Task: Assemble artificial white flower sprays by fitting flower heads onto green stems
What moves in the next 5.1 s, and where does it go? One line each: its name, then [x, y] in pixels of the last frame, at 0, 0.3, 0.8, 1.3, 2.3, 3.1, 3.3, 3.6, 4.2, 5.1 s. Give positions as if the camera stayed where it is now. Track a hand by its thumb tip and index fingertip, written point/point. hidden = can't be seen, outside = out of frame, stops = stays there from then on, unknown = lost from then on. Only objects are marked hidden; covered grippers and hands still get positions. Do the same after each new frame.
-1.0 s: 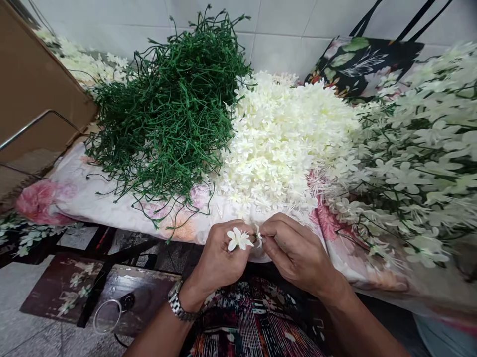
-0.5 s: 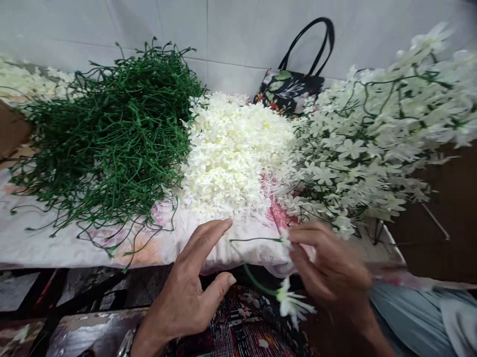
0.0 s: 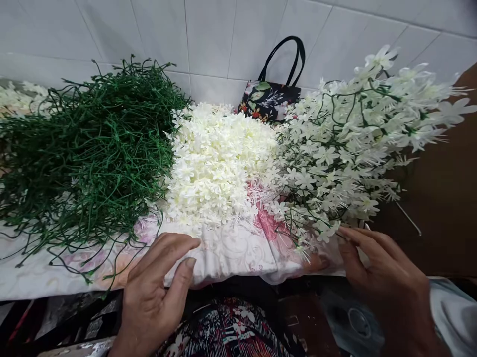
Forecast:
white flower head: hidden hidden hidden [197, 241] [204, 249] [214, 250] [210, 249] [213, 246] [214, 254] [216, 266]
white plastic stamen: hidden hidden hidden [238, 224] [223, 242] [232, 244] [219, 254] [217, 246] [219, 252] hidden
left hand: [186, 257]/[201, 248] [175, 247]/[188, 243] [183, 238]/[190, 247] [188, 243]/[197, 243] [201, 249]/[197, 257] [207, 246]/[208, 255] [206, 244]/[207, 253] [209, 247]/[210, 253] [203, 251]/[207, 247] [215, 260]/[216, 268]

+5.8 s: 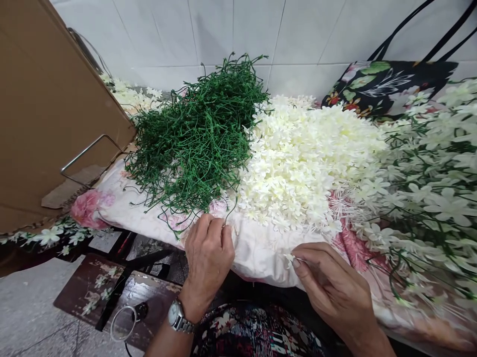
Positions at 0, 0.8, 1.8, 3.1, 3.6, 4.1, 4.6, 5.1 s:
white flower head: [289, 259] [302, 262] [301, 287] [290, 277] [290, 273] [290, 273] [290, 271] [278, 265]
thin green plastic stem: [227, 213] [235, 221] [278, 269] [284, 274] [285, 271] [282, 270] [284, 272] [269, 269]
left hand: [222, 224]/[228, 231] [228, 229]/[228, 230] [275, 271]/[284, 269] [278, 268]/[291, 285] [276, 266]/[287, 285] [278, 267]/[288, 285] [276, 268]/[286, 287] [275, 261]/[278, 273]
right hand: [299, 260]/[294, 261] [308, 260]/[304, 260] [307, 283]/[303, 289] [299, 276]/[295, 283] [293, 269]/[292, 276] [298, 273]/[294, 266] [301, 275]/[295, 284] [312, 277]/[306, 266]

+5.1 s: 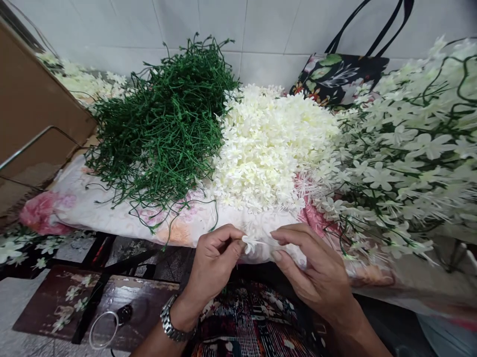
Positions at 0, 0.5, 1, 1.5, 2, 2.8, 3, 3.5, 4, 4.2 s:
white flower head: [249, 243] [215, 229] [191, 253] [204, 244] [205, 238] [205, 228] [205, 225] [201, 232] [205, 231] [209, 234]
thin green plastic stem: [241, 248] [227, 261] [238, 264] [229, 253] [237, 210] [215, 223] [216, 231] [217, 238] [218, 239] [222, 240]
white flower head: hidden hidden hidden hidden [240, 207] [240, 228] [243, 237] [243, 243] [247, 239] [247, 239]
white plastic stamen: hidden hidden hidden hidden [251, 223] [272, 233] [253, 240] [247, 245] hidden hidden
left hand: [246, 240]/[249, 250] [224, 227]/[213, 227] [236, 252]/[238, 256] [232, 243]/[239, 249] [226, 212]/[239, 203] [246, 227]/[238, 225] [247, 235]/[239, 232] [248, 239]/[242, 235] [248, 235]/[244, 237] [247, 235]/[245, 238]
right hand: [277, 248]/[271, 239] [238, 273]/[225, 266] [252, 263]/[240, 269] [251, 244]/[240, 233] [259, 220]/[251, 227] [271, 231]/[271, 234] [256, 236]/[252, 239] [252, 241]/[247, 242] [250, 248]/[245, 229] [254, 240]/[247, 234]

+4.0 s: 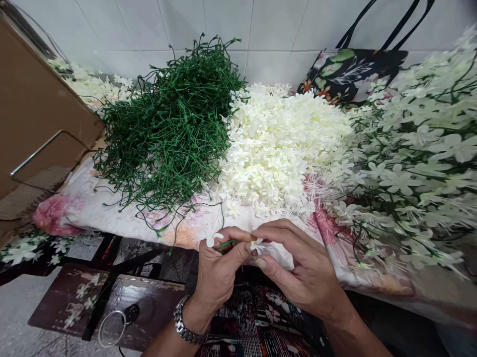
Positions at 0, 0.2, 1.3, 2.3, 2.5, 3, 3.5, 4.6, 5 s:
white flower head: [212, 237] [216, 239] [221, 238] [223, 232] [223, 231] [221, 228] [218, 230] [232, 235] [234, 232]
thin green plastic stem: [226, 245] [229, 246] [251, 242] [247, 236] [247, 235] [244, 233] [243, 233] [249, 236] [250, 236]
white flower head: [256, 246] [256, 246] [263, 246] [254, 238] [253, 236] [250, 234] [252, 237] [257, 238] [257, 237]
left hand: [257, 242]/[252, 244] [255, 241]/[253, 244] [248, 236]/[253, 245] [253, 230]/[248, 252] [250, 231]/[246, 251] [250, 226]/[246, 248] [249, 228]/[245, 243] [247, 235]/[250, 250] [251, 234]/[248, 253]
right hand: [259, 255]/[253, 236] [263, 247]/[256, 241] [274, 244]/[271, 254] [261, 233]/[260, 241] [260, 233]/[258, 239] [258, 231]/[256, 236] [259, 236]/[254, 238] [264, 233]/[261, 241] [262, 235]/[259, 243]

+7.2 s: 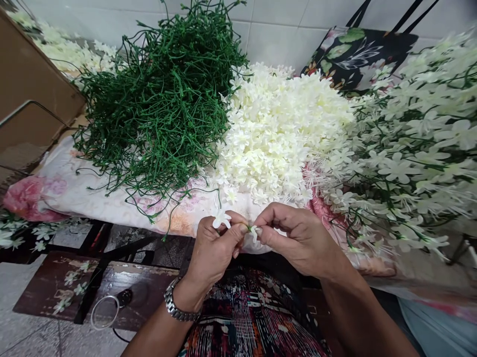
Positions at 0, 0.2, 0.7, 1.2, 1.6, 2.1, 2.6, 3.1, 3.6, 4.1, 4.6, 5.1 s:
white flower head: [221, 219] [222, 218] [226, 216] [225, 214] [221, 211] [217, 210] [216, 208] [217, 209] [215, 210] [217, 216] [219, 215] [217, 211]
thin green plastic stem: [247, 228] [248, 228] [248, 226] [248, 227] [243, 217] [240, 216] [241, 215] [238, 217] [238, 217] [244, 220] stops
white flower head: [254, 233] [257, 233] [254, 230] [254, 228] [249, 215] [246, 216] [245, 215] [242, 216] [246, 215] [251, 218] stops
left hand: [253, 223]/[247, 234] [252, 226]/[247, 237] [250, 225]/[247, 237] [249, 223]/[244, 241] [253, 213]/[243, 230] [251, 210]/[239, 226] [248, 214]/[241, 230] [247, 213]/[239, 231] [248, 211]/[242, 224] [247, 217]/[242, 235] [246, 216]/[239, 233] [256, 214]/[243, 232]
right hand: [261, 228]/[259, 235] [263, 231]/[263, 236] [257, 227]/[260, 234] [253, 225]/[258, 229] [257, 217]/[252, 212] [256, 213]/[251, 219] [256, 214]/[249, 224] [253, 214]/[245, 221] [260, 217]/[252, 214] [267, 219]/[258, 228] stops

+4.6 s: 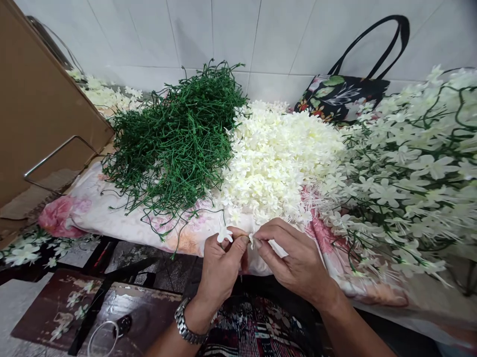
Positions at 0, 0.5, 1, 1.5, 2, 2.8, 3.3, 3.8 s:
white flower head: [224, 234] [223, 231] [232, 230] [238, 230] [238, 228] [239, 230] [238, 226] [234, 224]
thin green plastic stem: [247, 238] [248, 239] [255, 242] [264, 240] [262, 238] [261, 248] [260, 244] [256, 241]
white flower head: [252, 240] [252, 240] [260, 243] [268, 242] [266, 239] [267, 250] [266, 247] [261, 241]
left hand: [250, 236]/[243, 253] [257, 234]/[247, 251] [263, 239]/[252, 253] [271, 237]/[264, 247] [273, 236]/[262, 248] [267, 247]/[260, 254] [271, 243]/[262, 254] [271, 238]/[261, 251]
right hand: [262, 240]/[256, 246] [264, 239]/[257, 247] [270, 245]/[263, 251] [277, 241]/[270, 251] [275, 241]/[268, 248] [278, 251]/[268, 254] [275, 243]/[268, 253] [270, 242]/[263, 250]

